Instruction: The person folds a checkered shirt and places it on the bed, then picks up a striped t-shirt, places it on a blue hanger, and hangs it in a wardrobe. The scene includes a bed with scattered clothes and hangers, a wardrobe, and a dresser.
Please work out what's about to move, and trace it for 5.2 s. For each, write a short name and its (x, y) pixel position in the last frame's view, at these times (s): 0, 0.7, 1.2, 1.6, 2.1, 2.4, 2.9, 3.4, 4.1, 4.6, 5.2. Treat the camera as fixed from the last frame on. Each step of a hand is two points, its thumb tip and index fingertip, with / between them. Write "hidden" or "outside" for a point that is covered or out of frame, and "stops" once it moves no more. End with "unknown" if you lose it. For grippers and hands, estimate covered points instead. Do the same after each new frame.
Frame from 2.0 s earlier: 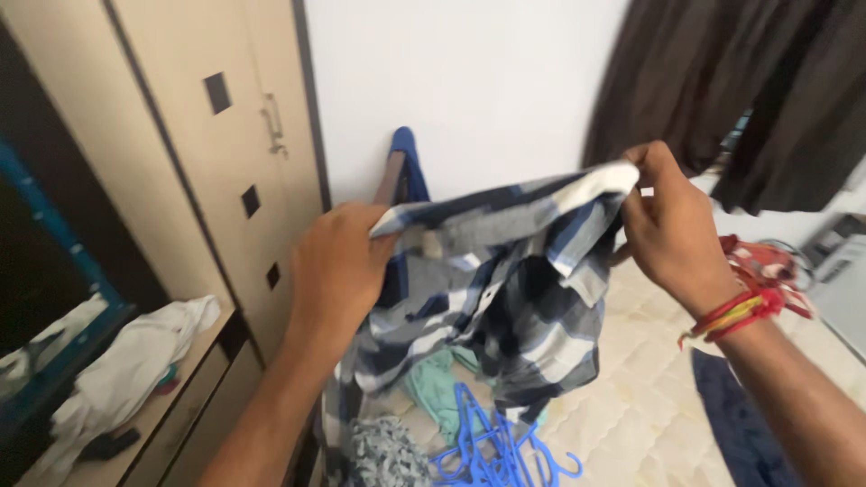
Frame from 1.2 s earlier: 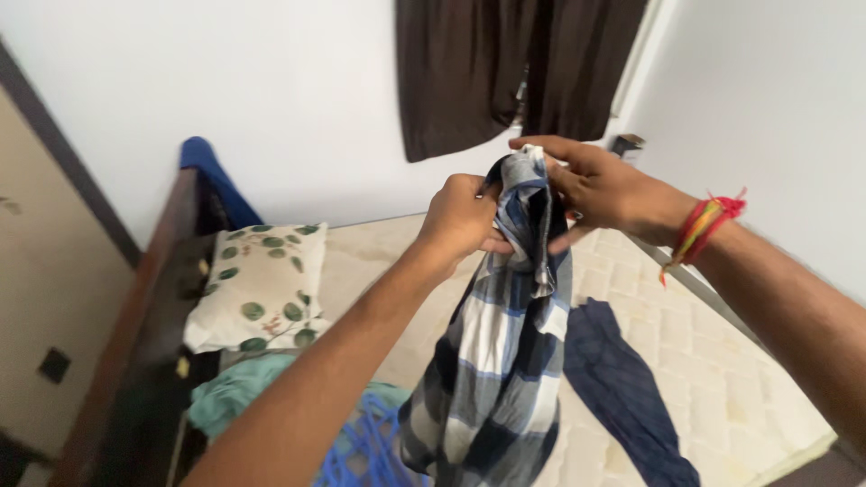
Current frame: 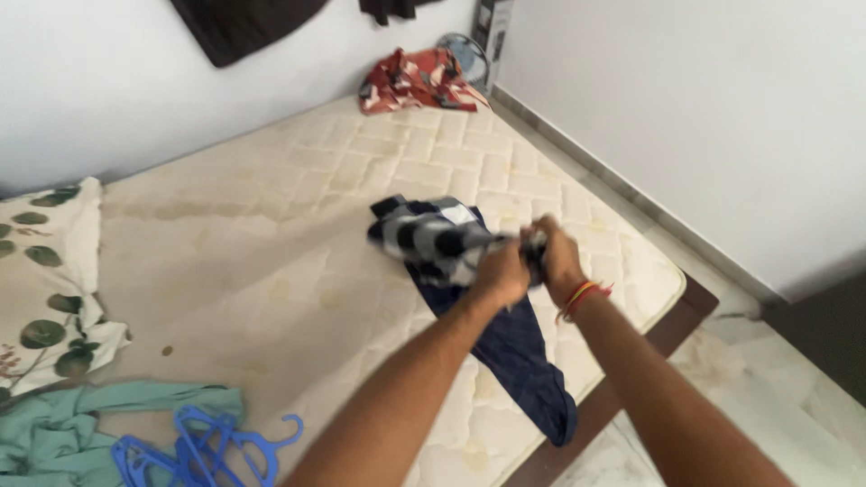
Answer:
blue and white checkered shirt: (447, 243) (430, 282) stops
left hand: (529, 266)/(520, 253) (524, 328)/(515, 321) (361, 356)/(345, 323) (209, 458)/(187, 422) outside outside outside outside outside outside outside
right hand: (535, 231)/(525, 239) (496, 285)/(501, 296) (324, 310)/(342, 309) (153, 422)/(184, 409) outside outside outside outside (89, 468)/(129, 480) outside outside

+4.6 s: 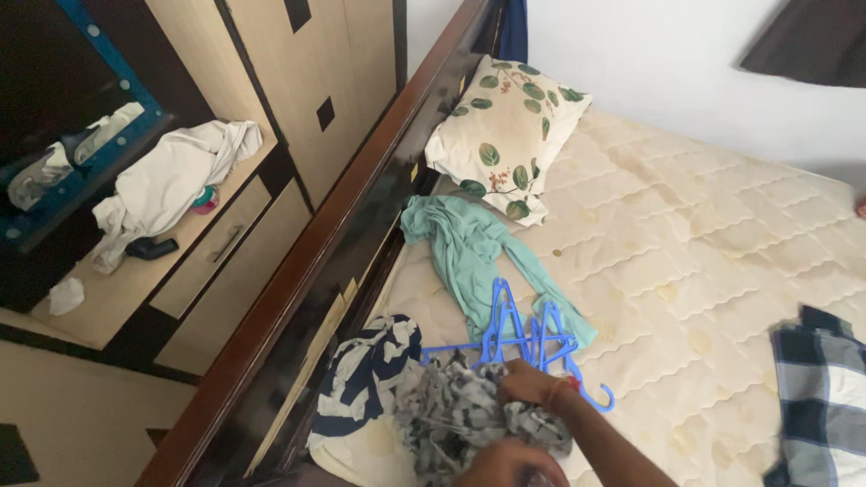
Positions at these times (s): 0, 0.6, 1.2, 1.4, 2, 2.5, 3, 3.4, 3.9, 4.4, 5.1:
grey and white patterned shirt: (460, 413) (449, 391) (460, 376) (464, 370) (488, 303) (456, 361) (456, 355) (472, 315) (533, 290) (654, 192) outside
left hand: (544, 477)/(546, 473) (443, 452)/(400, 382) (414, 380)/(432, 360) (389, 378)/(406, 365) (469, 384)/(446, 353) (456, 292)/(450, 276) (475, 293)/(441, 260) (450, 238)/(433, 217) (504, 255)/(499, 139) outside outside
right hand: (503, 395)/(502, 387) (460, 413)/(437, 400) (506, 336)/(491, 317) (517, 315)/(506, 292) (535, 265)/(525, 251) (492, 327)/(497, 261) (531, 249)/(515, 223) (535, 204)/(550, 207) (713, 277)/(702, 224) outside outside

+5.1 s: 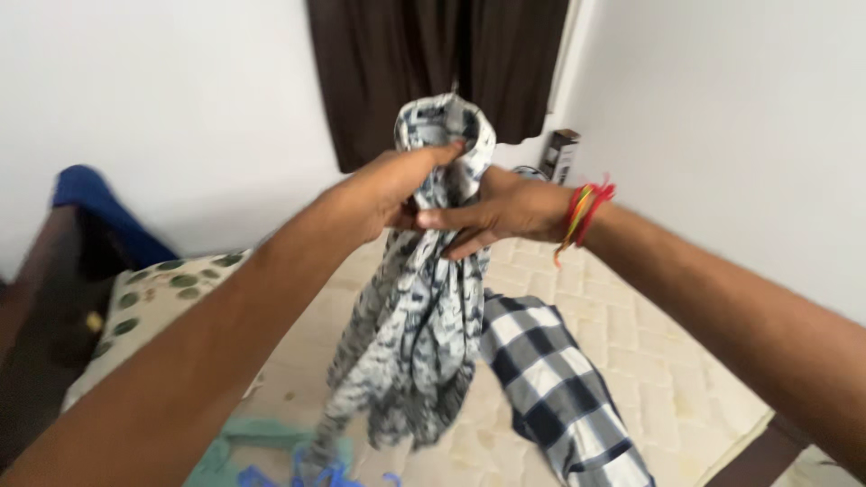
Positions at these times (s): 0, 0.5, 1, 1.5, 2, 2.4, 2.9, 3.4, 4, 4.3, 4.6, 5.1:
grey and white patterned shirt: (422, 304) (524, 259) (541, 211) (602, 375) stops
navy and white striped t-shirt: outside outside outside outside outside outside outside outside outside outside outside (243, 467)
left hand: (452, 139)/(450, 168) (544, 128)/(531, 145) (630, 207)/(610, 183) (629, 409)/(624, 391) (555, 366)/(547, 342) (397, 393)/(380, 358) outside outside outside outside outside (189, 476)/(177, 464)
right hand: (427, 224)/(428, 207) (517, 168)/(520, 149) (598, 206)/(592, 191) (665, 400)/(623, 374) (563, 350)/(537, 333) (429, 359)/(411, 345) outside outside outside outside (158, 373)/(179, 368) (288, 223)/(304, 237)

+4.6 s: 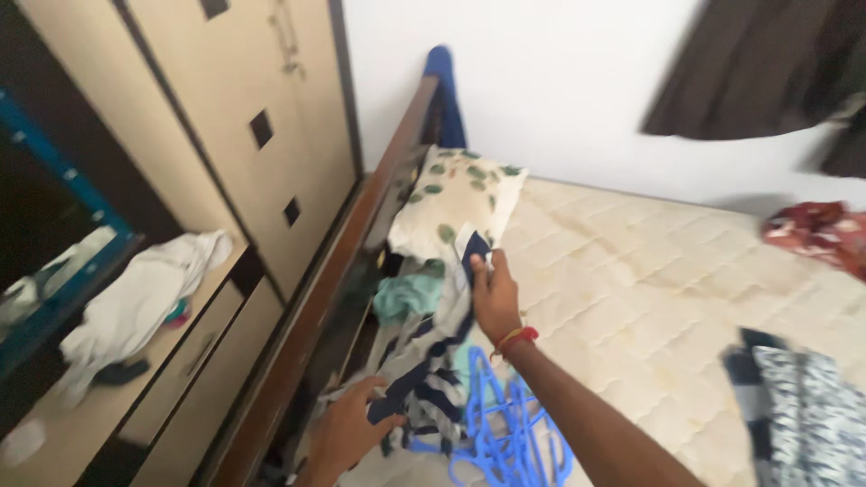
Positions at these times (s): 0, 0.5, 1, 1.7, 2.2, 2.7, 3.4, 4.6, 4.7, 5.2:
navy and white striped t-shirt: (426, 358) (547, 381) (700, 455) outside outside outside outside outside stops
left hand: (403, 417)/(385, 388) (479, 354)/(469, 338) outside/(829, 342) outside/(842, 418) outside outside outside outside/(681, 486) outside/(663, 484) outside/(641, 481)
right hand: (476, 259)/(484, 263) (722, 193)/(715, 213) (830, 413)/(808, 336) outside outside outside outside outside outside outside

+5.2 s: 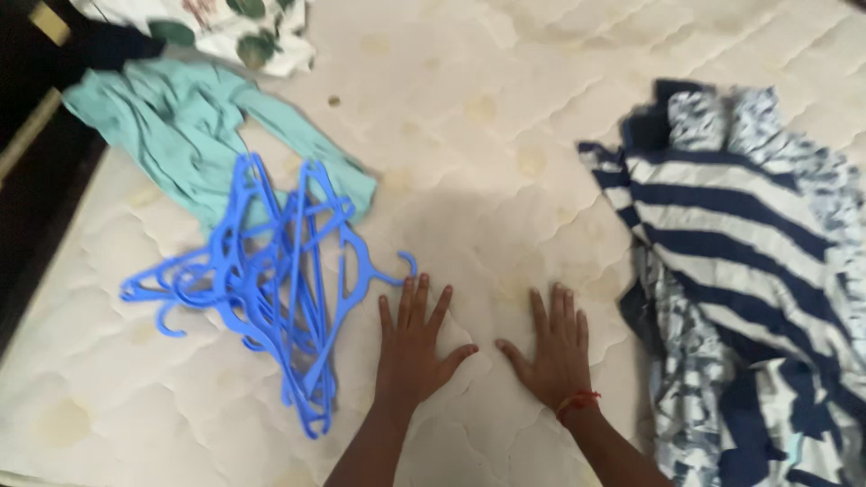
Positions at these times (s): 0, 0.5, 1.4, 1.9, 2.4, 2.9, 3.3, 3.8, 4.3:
navy and white striped t-shirt: (751, 284) (751, 284) (751, 284) (751, 284) (751, 284) (751, 284) (751, 284) (693, 290) (704, 268)
left hand: (475, 347)/(444, 285) (491, 378)/(460, 317) (478, 375)/(434, 332) (472, 368)/(438, 333) (465, 375)/(436, 340) (470, 406)/(449, 375) (509, 410)/(471, 374) outside (637, 417)/(629, 405)
right hand: (501, 341)/(539, 290) (512, 366)/(547, 324) (501, 365)/(535, 325) (499, 364)/(533, 326) (494, 396)/(524, 356) (496, 435)/(519, 399) (610, 439)/(594, 421) outside/(758, 477) outside

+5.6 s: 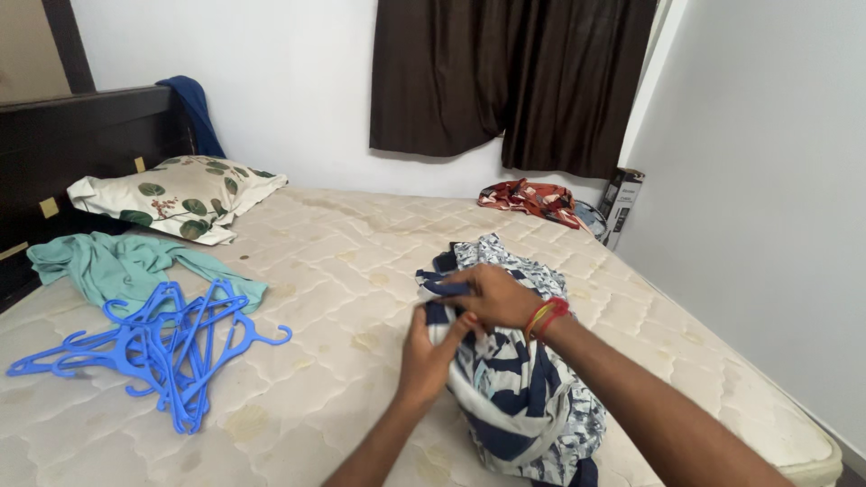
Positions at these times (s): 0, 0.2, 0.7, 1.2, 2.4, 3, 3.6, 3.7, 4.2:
navy and white striped t-shirt: (498, 372) (491, 339) (473, 361) (453, 301) (444, 283) (378, 300) (352, 359) (352, 387) (340, 455)
left hand: (465, 319)/(454, 314) (479, 354)/(468, 364) (445, 291)/(451, 297) (415, 269)/(407, 259) (224, 193)/(222, 189) (199, 90)/(148, 110) (250, 243)/(197, 252) (261, 290)/(216, 297) (283, 398)/(259, 392)
right hand: (450, 300)/(438, 293) (457, 243)/(442, 227) (449, 318)/(430, 286) (455, 221)/(437, 214) (526, 63)/(535, 72) (574, 48)/(574, 55) (513, 228)/(509, 226) (499, 274)/(497, 274) (466, 366)/(474, 373)

